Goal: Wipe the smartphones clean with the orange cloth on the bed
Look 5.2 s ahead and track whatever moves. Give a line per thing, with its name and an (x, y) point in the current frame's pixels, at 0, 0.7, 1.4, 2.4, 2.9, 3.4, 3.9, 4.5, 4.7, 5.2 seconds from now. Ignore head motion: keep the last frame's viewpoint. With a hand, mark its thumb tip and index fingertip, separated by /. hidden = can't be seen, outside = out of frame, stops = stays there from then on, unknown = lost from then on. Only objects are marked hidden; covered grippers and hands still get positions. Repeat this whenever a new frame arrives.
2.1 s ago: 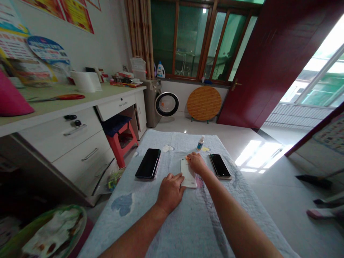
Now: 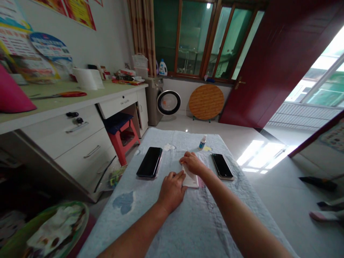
orange cloth: (183, 162) (189, 161) (195, 159) (191, 159) (190, 169) (188, 182) (197, 188) (194, 178) (195, 173) (193, 164)
left hand: (186, 186)/(187, 175) (186, 186)/(186, 177) (187, 187)/(187, 175) (186, 187)/(187, 175) (183, 185)/(184, 168) (183, 181)/(188, 174) stops
right hand: (183, 162)/(180, 163) (183, 165)/(180, 167) (196, 160)/(194, 162) (191, 162)/(190, 164) (183, 181)/(181, 181) (185, 191)/(182, 194) (199, 191)/(198, 199) (194, 178)/(191, 181) (196, 172)/(194, 175) (194, 167)/(192, 168)

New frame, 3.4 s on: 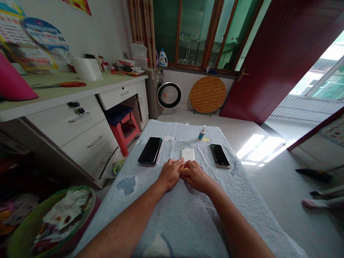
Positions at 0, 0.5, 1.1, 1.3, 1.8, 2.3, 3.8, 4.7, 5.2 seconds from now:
orange cloth: (186, 169) (195, 174) (193, 166) (194, 161) (192, 153) (195, 171) (206, 166) stops
left hand: (182, 168)/(187, 162) (180, 173)/(186, 163) (186, 174)/(187, 164) (186, 174)/(188, 164) (186, 174)/(188, 164) (186, 174)/(187, 164) (185, 173)/(185, 164) stops
right hand: (183, 177)/(180, 179) (196, 177)/(196, 184) (192, 166)/(190, 169) (194, 161)/(192, 163) (192, 156)/(191, 157) (194, 174)/(193, 178) (190, 167)/(192, 169) (192, 167)/(190, 164) (191, 165)/(189, 162)

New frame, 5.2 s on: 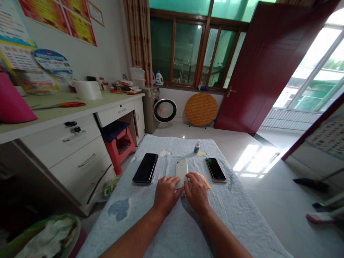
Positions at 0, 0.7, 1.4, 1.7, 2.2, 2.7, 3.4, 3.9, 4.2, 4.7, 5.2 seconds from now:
white smartphone: (182, 173) (181, 172) (188, 171) (212, 157) (217, 163) (215, 165) stops
left hand: (183, 187)/(181, 180) (180, 184)/(179, 180) (186, 189)/(188, 179) (183, 190)/(190, 177) (181, 191)/(190, 182) (181, 191)/(189, 184) (180, 190)/(189, 184) (180, 190)/(188, 183) (180, 188)/(188, 180) (151, 167)/(143, 159) (152, 170)/(143, 162)
right hand: (187, 181)/(184, 177) (187, 177)/(184, 174) (192, 177)/(188, 169) (209, 169)/(215, 160) (215, 171)/(223, 165) (214, 173)/(221, 166) (214, 172)/(222, 166) (213, 174)/(223, 166) (213, 174)/(222, 166) (204, 174)/(202, 169) (196, 181)/(195, 180)

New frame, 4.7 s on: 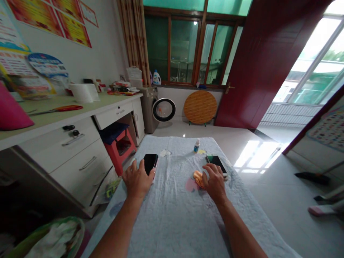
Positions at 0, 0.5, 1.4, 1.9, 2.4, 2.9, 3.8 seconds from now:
orange cloth: (199, 178) (196, 176) (195, 177) (195, 176) (188, 176) (185, 180) (185, 172)
black smartphone: (148, 165) (148, 166) (178, 174) (181, 177) (182, 182) stops
left hand: (151, 168)/(142, 160) (152, 171)/(143, 163) (177, 184)/(175, 170) (185, 193)/(179, 175) (181, 198)/(182, 183) (183, 197)/(182, 181) (183, 197)/(181, 180)
right hand: (204, 172)/(202, 168) (197, 180)/(196, 179) (198, 181)/(194, 180) (196, 177)/(195, 173) (191, 179)/(186, 178) (188, 184)/(183, 186) (187, 175)/(183, 176)

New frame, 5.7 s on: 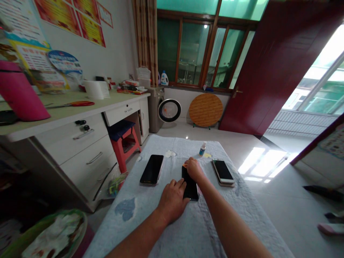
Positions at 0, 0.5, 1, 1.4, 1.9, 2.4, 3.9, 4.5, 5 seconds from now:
orange cloth: (185, 166) (189, 165) (193, 164) (195, 172) (199, 196) (191, 173) (187, 185) (184, 165) hidden
right hand: (186, 165)/(185, 167) (188, 164)/(186, 164) (194, 164)/(193, 165) (196, 170)/(195, 173) (199, 192)/(197, 197) (192, 174)/(190, 179) (190, 188)/(186, 193) (184, 165)/(183, 168) (184, 164)/(182, 164)

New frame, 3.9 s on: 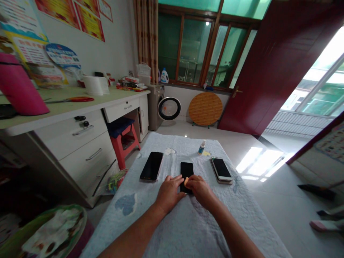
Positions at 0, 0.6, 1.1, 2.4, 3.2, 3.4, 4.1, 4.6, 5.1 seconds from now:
orange cloth: (187, 182) (183, 162) hidden (196, 175) (194, 180) (194, 168) (181, 159) (191, 161) (194, 182)
right hand: (189, 185)/(185, 190) (184, 162)/(182, 165) (183, 161)/(181, 162) (197, 174)/(195, 173) (197, 180)/(194, 183) (196, 168)/(193, 169) (182, 161)/(180, 162) (192, 162)/(190, 163) (196, 183)/(193, 183)

